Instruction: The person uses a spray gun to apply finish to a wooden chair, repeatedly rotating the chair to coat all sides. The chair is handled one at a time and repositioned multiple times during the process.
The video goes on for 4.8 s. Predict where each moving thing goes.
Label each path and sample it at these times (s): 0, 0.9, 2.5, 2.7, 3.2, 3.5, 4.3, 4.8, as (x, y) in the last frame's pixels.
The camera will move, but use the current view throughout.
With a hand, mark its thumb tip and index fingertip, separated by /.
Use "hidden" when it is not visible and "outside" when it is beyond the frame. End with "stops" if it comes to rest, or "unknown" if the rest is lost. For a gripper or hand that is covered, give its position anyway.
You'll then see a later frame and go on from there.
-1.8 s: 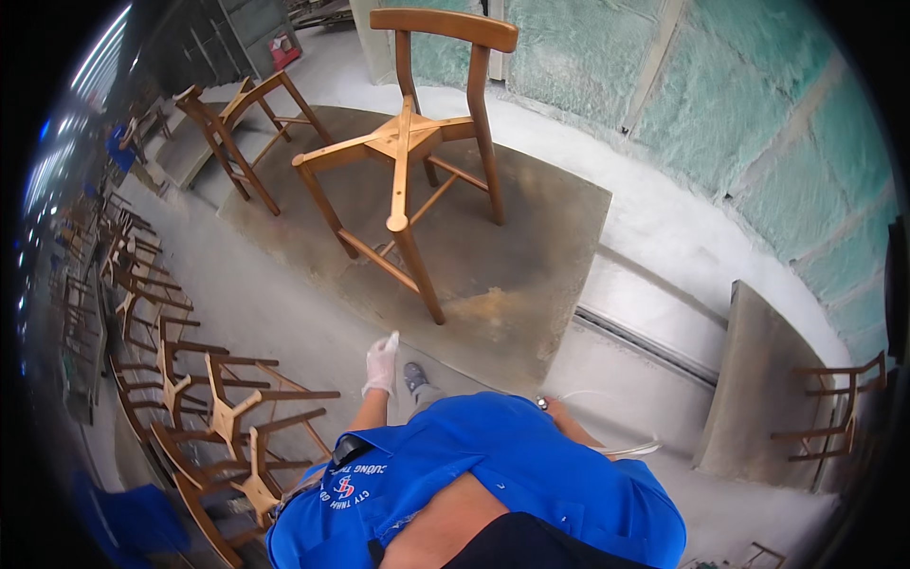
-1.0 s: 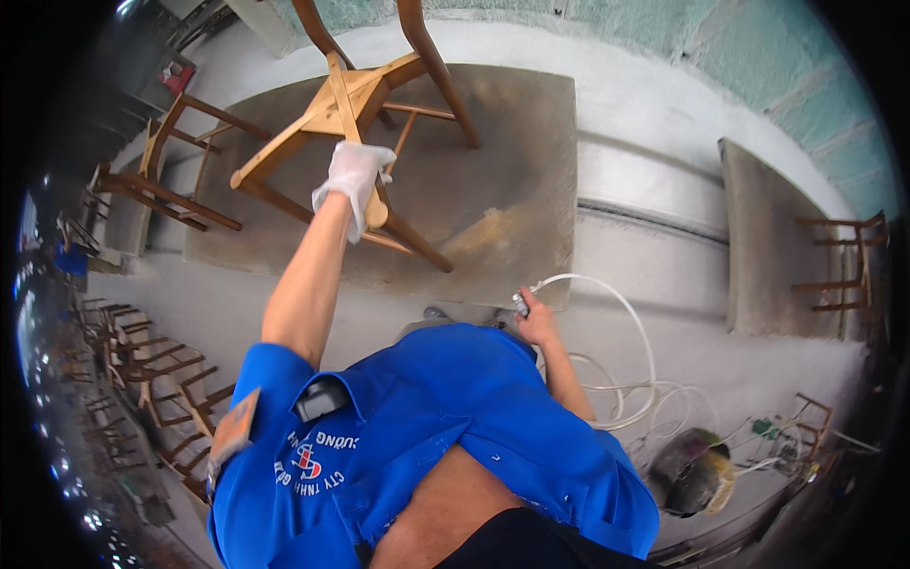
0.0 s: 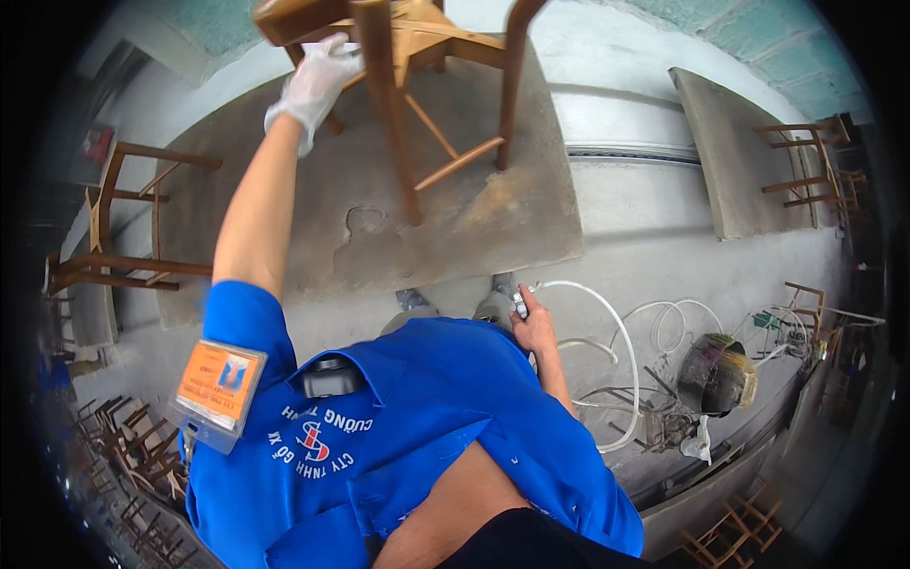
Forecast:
wooden chair frame: (412, 43) (394, 26) (494, 5) outside outside outside outside outside
metal spray gun: (519, 302) (546, 293) (582, 313) (579, 300) (579, 195) (547, 132) (476, 113) (541, 115)
white spray hose: (630, 356) (656, 383) (682, 345) (659, 359) (658, 274) (615, 215) (579, 208) (575, 235)
left hand: (363, 56)/(346, 41) (521, 68)/(471, 36) (438, 150)/(433, 158) (448, 99)/(430, 97) (415, 41)/(387, 39) (405, 31)/(378, 29) (402, 41)/(373, 34) (408, 33)/(387, 26)
right hand: (512, 315)/(522, 284) (542, 304)/(552, 276) (575, 326)/(582, 304) (572, 306)/(577, 283) (569, 201)/(582, 176) (540, 136)/(554, 118) (472, 118)/(482, 94) (536, 117)/(543, 105)

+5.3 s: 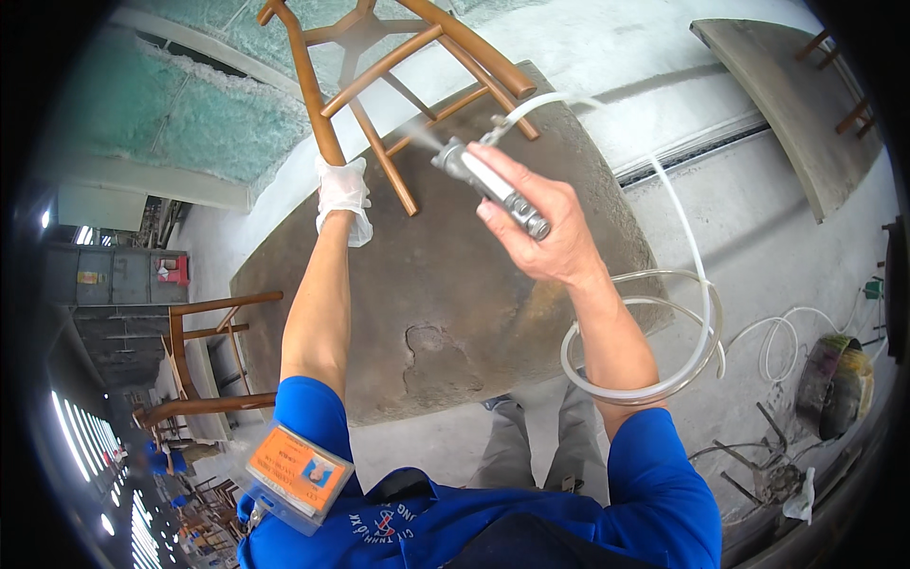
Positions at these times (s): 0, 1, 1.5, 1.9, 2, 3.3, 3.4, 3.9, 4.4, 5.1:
wooden chair frame: (363, 40) (370, 44) (367, 38) (364, 35) (363, 35) (399, 84) (398, 85) (409, 96) (410, 93) (401, 81)
metal spray gun: (488, 182) (482, 78) (468, 92) (448, 92) (448, 92) (554, 219) (514, 223) (430, 159) (582, 275) (523, 175)
white spray hose: (704, 320) (552, 211) (530, 206) (526, 189) (526, 190) (591, 356) (593, 356) (488, 278) (631, 393) (655, 278)
left hand: (362, 159)/(337, 157) (377, 188)/(331, 183) (377, 182)/(329, 179) (378, 184)/(330, 181) (379, 186)/(330, 183) (380, 184)/(332, 178) (388, 188)/(341, 179) (401, 209)/(377, 192) (393, 225)/(389, 195) (387, 192)/(338, 189)
right hand: (489, 211)/(478, 149) (474, 76)/(473, 79) (481, 60)/(471, 60) (432, 76)/(432, 78) (432, 81)/(432, 82) (535, 225)/(553, 199) (502, 232)/(518, 202) (417, 169)/(430, 148) (568, 277)/(585, 253) (519, 188)/(519, 155)

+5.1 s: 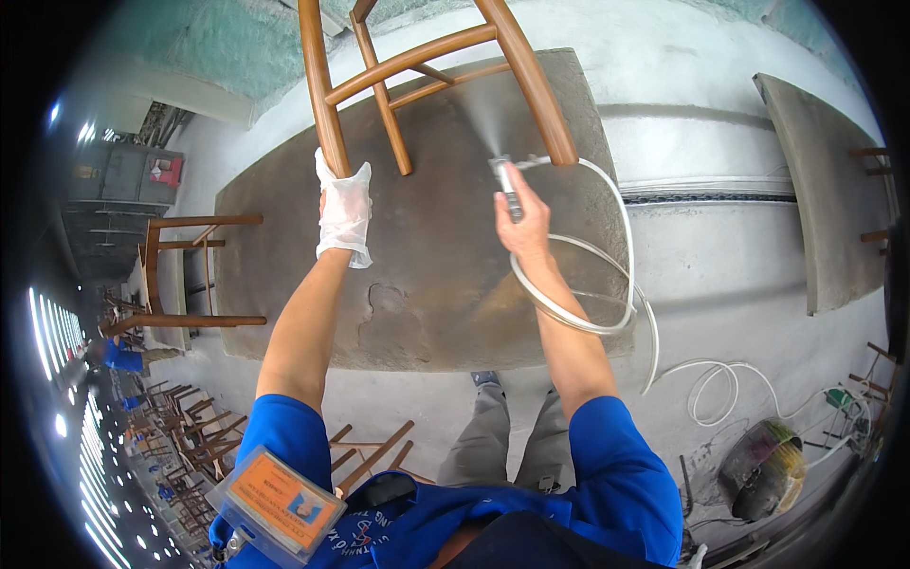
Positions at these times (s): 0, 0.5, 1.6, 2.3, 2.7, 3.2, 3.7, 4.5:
wooden chair frame: (412, 54) (398, 46) outside outside outside (258, 24) (267, 18) (310, 61)
metal spray gun: (508, 185) (516, 226) (778, 302) hidden outside (232, 9) (155, 5) (660, 531)
white spray hose: (604, 329) (578, 396) outside (671, 273) (554, 121) outside (131, 489) outside
left hand: (368, 168)/(323, 152) (365, 156)/(324, 137) (397, 208)/(353, 193) (397, 207)/(353, 188) (408, 198)/(364, 176) (411, 184)/(371, 159) (411, 173)/(372, 148) (426, 266)/(412, 261)
right hand: (500, 196)/(510, 164) (501, 239)/(523, 209) (724, 304)/(798, 198) unknown

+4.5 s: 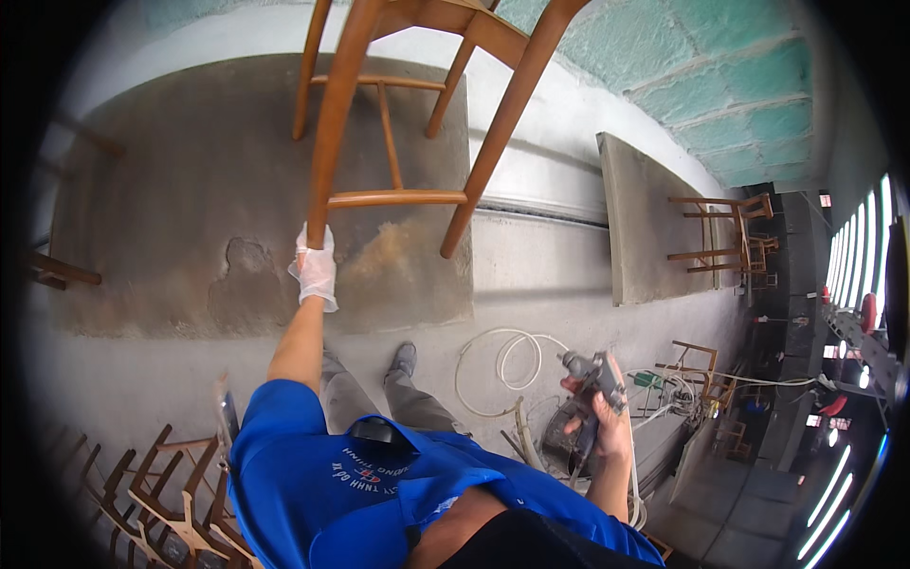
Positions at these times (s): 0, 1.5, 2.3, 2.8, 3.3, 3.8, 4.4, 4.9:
wooden chair frame: (434, 28) (426, 120) stops
metal spray gun: (594, 381) (490, 445) (604, 370) (603, 254) (559, 182) (533, 168) (498, 144) (530, 198)
white spray hose: (633, 491) (569, 529) (618, 459) (659, 355) (647, 251) (634, 234) (598, 266) (592, 312)
left hand: (329, 230)/(309, 225) (471, 450)/(475, 433) (534, 409)/(539, 401) (562, 353)/(573, 340) (584, 305)/(584, 287) (587, 293)/(583, 280) (556, 328)/(550, 316) (541, 346)/(538, 331)
right hand: (599, 394)/(605, 356) (479, 459)/(492, 418) (601, 384)/(601, 345) (602, 267)/(588, 232) (564, 195)/(538, 167) (535, 181)/(519, 154) (492, 153)/(494, 123) (523, 201)/(529, 179)

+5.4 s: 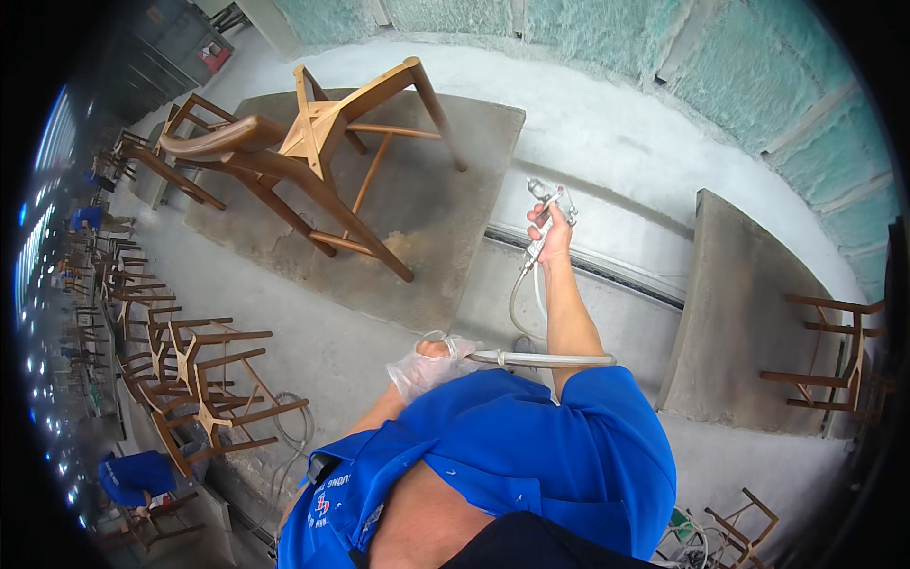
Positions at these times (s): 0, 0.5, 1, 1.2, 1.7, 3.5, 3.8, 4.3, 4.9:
metal spray gun: (552, 208) (573, 192) (558, 195) (554, 204) (528, 278) (332, 394) (318, 386) (310, 370) (343, 347)
white spray hose: (562, 360) (607, 354) (614, 352) (611, 360) (561, 387) (250, 416) (246, 412) (252, 420) (283, 408)
left hand: (464, 361)/(471, 344) (511, 362)/(520, 344) (514, 370)/(523, 351) (510, 376)/(519, 357) (469, 403)/(480, 385) (235, 363)/(239, 361) (233, 359)/(237, 357) stops
right hand: (552, 203)/(546, 200) (573, 191)/(562, 186) (560, 195)/(546, 196) (556, 206)/(542, 211) (532, 268)/(524, 270) (335, 399)/(336, 386) (319, 390)/(319, 379) (310, 374)/(312, 360) (338, 341)/(345, 338)

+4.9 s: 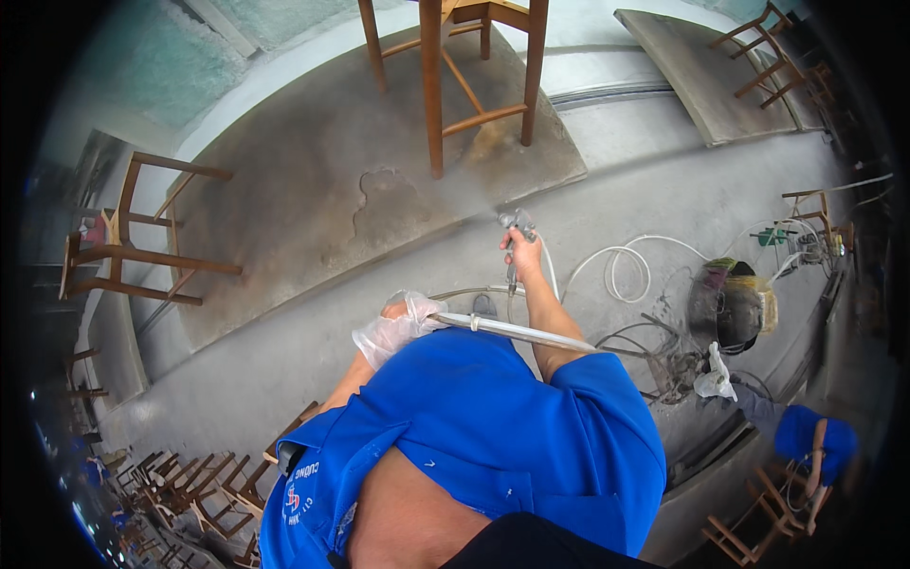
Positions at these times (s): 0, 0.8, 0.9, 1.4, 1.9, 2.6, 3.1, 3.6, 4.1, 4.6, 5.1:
metal spray gun: (518, 230) (391, 204) (376, 192) (393, 181) (463, 187) (564, 116) hidden hidden (769, 54) (561, 264) (531, 267)
white spray hose: (529, 334) (448, 407) (422, 427) (404, 460) (466, 411) (549, 415) (605, 391) (413, 471) (633, 490) (686, 406) (627, 327)
left hand: (435, 325)/(439, 313) (347, 298)/(353, 290) (346, 296)/(353, 290) (349, 295)/(356, 290) (362, 297)/(368, 289) (430, 290)/(437, 281) (423, 293)/(435, 283) (368, 326)/(381, 312) (425, 274)/(433, 240) (364, 53)/(353, 64) (369, 9)/(369, 3)
right hand: (510, 227)/(509, 223) (401, 234)/(379, 182) (389, 227)/(357, 166) (402, 209)/(376, 153) (463, 213)/(454, 160) (566, 152)/(540, 82) unknown

